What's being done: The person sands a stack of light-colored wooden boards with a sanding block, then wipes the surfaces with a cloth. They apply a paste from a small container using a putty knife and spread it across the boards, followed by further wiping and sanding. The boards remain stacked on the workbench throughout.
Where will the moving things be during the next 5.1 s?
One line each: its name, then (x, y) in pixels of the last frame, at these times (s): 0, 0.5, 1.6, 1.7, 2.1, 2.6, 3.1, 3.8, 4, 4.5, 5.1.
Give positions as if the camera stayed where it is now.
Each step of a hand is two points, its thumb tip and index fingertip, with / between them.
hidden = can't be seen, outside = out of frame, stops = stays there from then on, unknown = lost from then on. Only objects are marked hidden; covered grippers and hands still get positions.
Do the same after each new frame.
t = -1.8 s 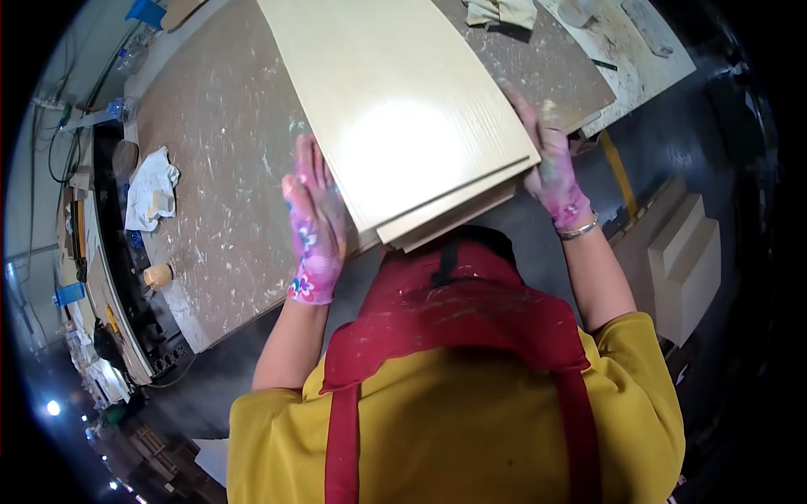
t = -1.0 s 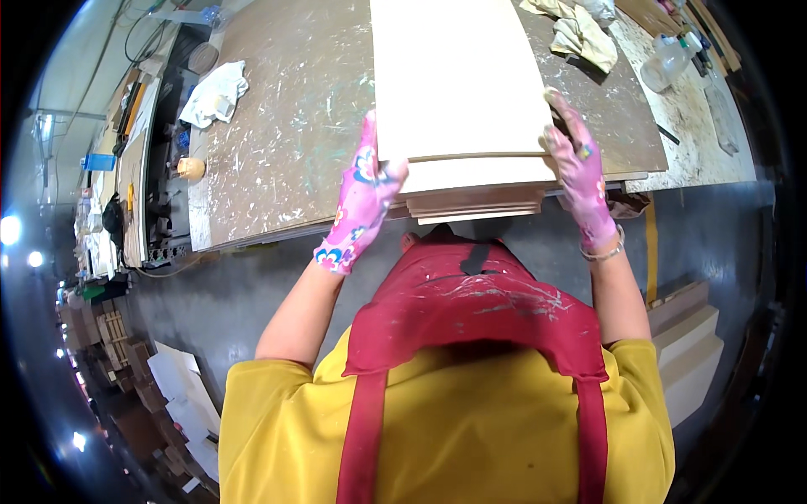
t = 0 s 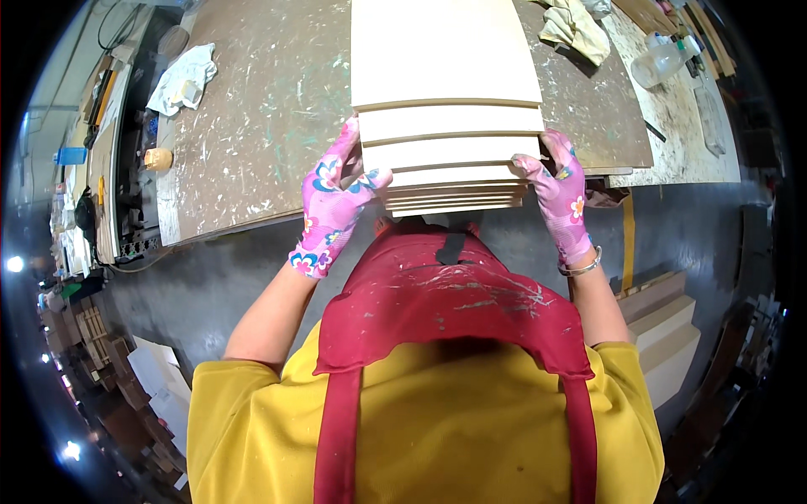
stack of light wooden boards: (444, 76) (443, 81) (449, 84) (450, 83) (448, 82) (450, 78) (450, 83) (450, 76) (450, 69) (449, 59) (437, 52)
left hand: (385, 172)/(352, 123) (390, 178)/(347, 124) (383, 179)/(368, 144) (383, 177)/(368, 144) (414, 199)/(383, 138) (413, 195)/(374, 141) (404, 202)/(375, 155) (418, 205)/(383, 155) (406, 201)/(386, 160) (403, 214)/(379, 160) (394, 86)/(351, 46)
right hand: (514, 161)/(533, 131) (516, 165)/(527, 142) (512, 182)/(524, 155) (514, 182)/(526, 151) (501, 197)/(519, 158) (509, 186)/(519, 159) (503, 194)/(520, 166) (511, 202)/(518, 168) (512, 197)/(515, 168) (509, 205)/(512, 171) (512, 68)/(525, 42)

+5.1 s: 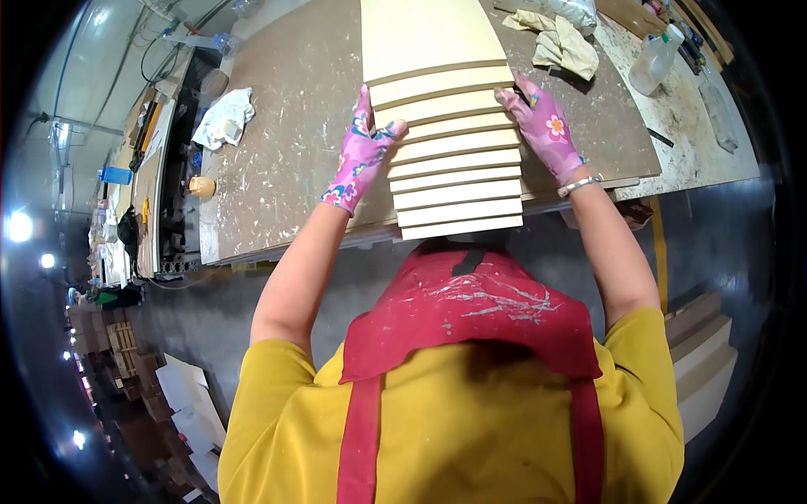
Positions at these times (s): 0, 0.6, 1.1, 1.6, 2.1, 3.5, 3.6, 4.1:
gray sanding block: (571, 79) (571, 79) (571, 79) (571, 79) (547, 71) (554, 273) (555, 273) (508, 239)
cream stained cloth: (560, 44) (560, 44) (559, 46) (587, 34) (596, 59) stops
left hand: (401, 123)/(364, 91) (399, 146)/(375, 132) (409, 176)/(378, 142) (379, 178)/(371, 158) (422, 17)/outside (434, 10)/outside (436, 8)/outside (431, 14)/outside
right hand: (500, 96)/(513, 70) (496, 129)/(513, 100) (578, 67)/(590, 48) (606, 35)/(608, 13) (564, 97)/(558, 55) (503, 278)/(536, 254) (518, 280)/(553, 258) (488, 250)/(528, 221)

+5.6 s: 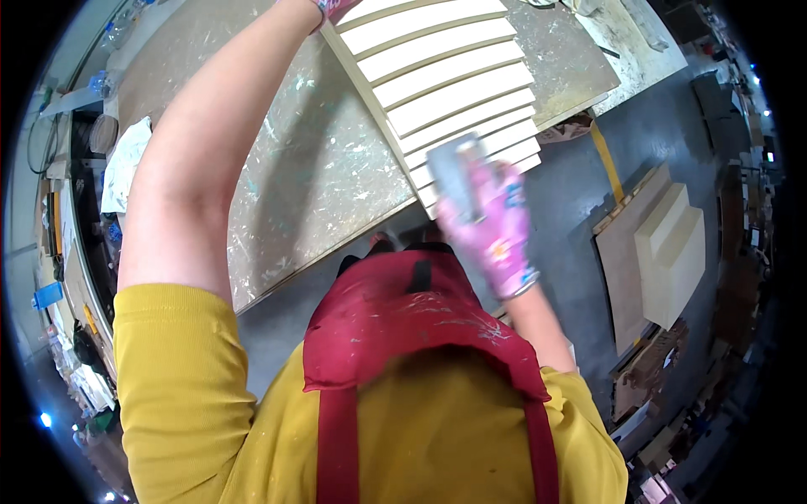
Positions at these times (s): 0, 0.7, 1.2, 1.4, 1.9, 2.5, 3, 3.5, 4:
gray sanding block: (456, 174) (472, 148) (435, 141) (533, 99) (415, 123) (542, 68) (470, 70) (444, 39) (516, 8)
right hand: (441, 201)/(464, 149) (462, 175)/(483, 116) (433, 175)/(440, 110) (518, 119)/(545, 75) (424, 145)/(432, 79) (533, 83)/(553, 48) (465, 98)/(482, 47) (441, 61)/(455, 15) (504, 25)/outside

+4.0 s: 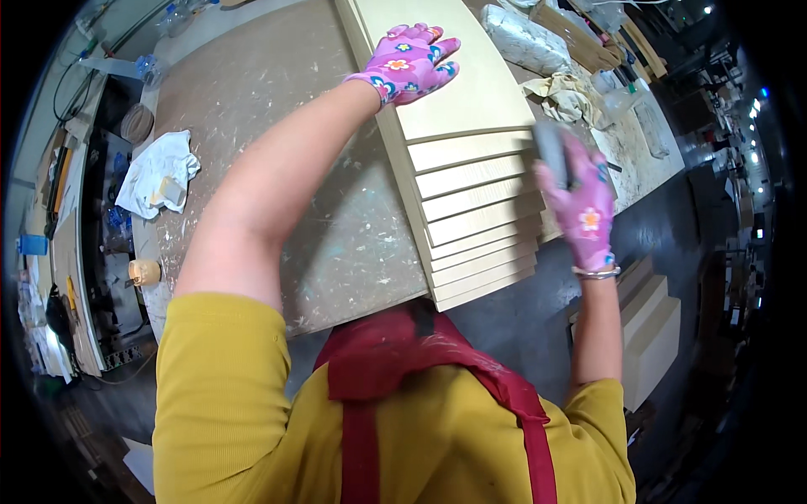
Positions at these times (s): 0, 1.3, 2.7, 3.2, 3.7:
gray sanding block: (551, 154) (539, 137) hidden (539, 141) (539, 141)
cream stained cloth: (567, 98) (567, 98) (567, 155) (576, 185) (564, 219)
right hand: (537, 166)/(557, 128) (531, 149)/(544, 122) (573, 138)/(583, 116) (581, 188)/(596, 175) (572, 214)/(570, 213)

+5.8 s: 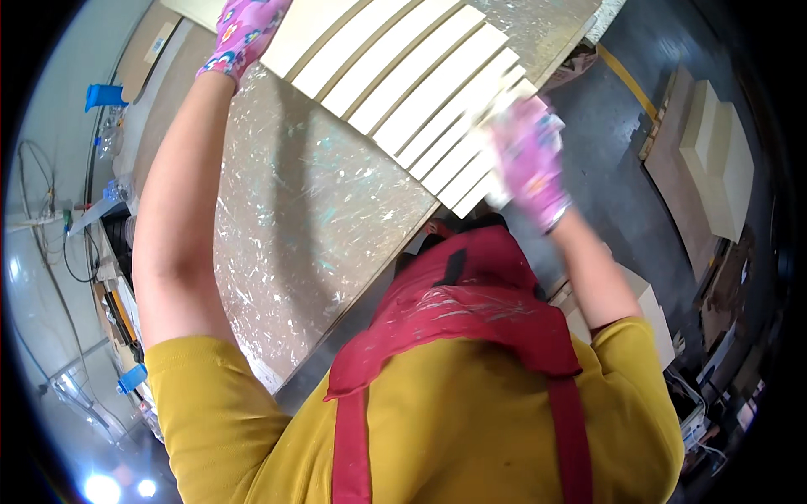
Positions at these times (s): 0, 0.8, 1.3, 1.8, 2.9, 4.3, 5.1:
cream stained cloth: (507, 132) (529, 141) (552, 136) (485, 215) outside stops
left hand: outside outside outside outside (277, 2)/outside (312, 3)/outside (291, 19)/(266, 9)
right hand: (498, 137)/(494, 117) (492, 146)/(490, 133) (540, 128)/(546, 114) (453, 221)/(447, 202) outside outside outside

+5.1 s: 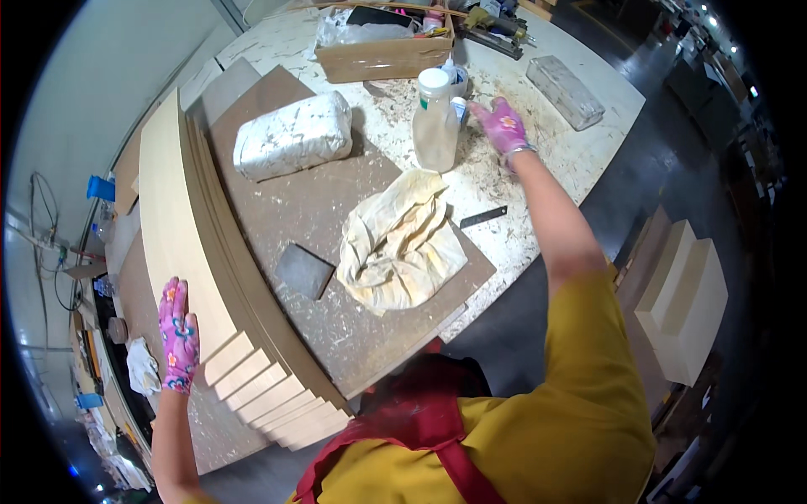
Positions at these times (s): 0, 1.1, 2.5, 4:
small white paste container: (459, 111) (490, 165) (311, 439) (297, 434)
thin metal putty knife: hidden (489, 148) (305, 432) (282, 451)
left hand: (192, 314)/(182, 283) (187, 313)/(173, 285) (331, 451)/(322, 411) (318, 438)/(297, 408)
right hand: (470, 110)/(495, 102) (476, 175)/(510, 130) (330, 431)/(296, 424) (302, 459)/(287, 455)

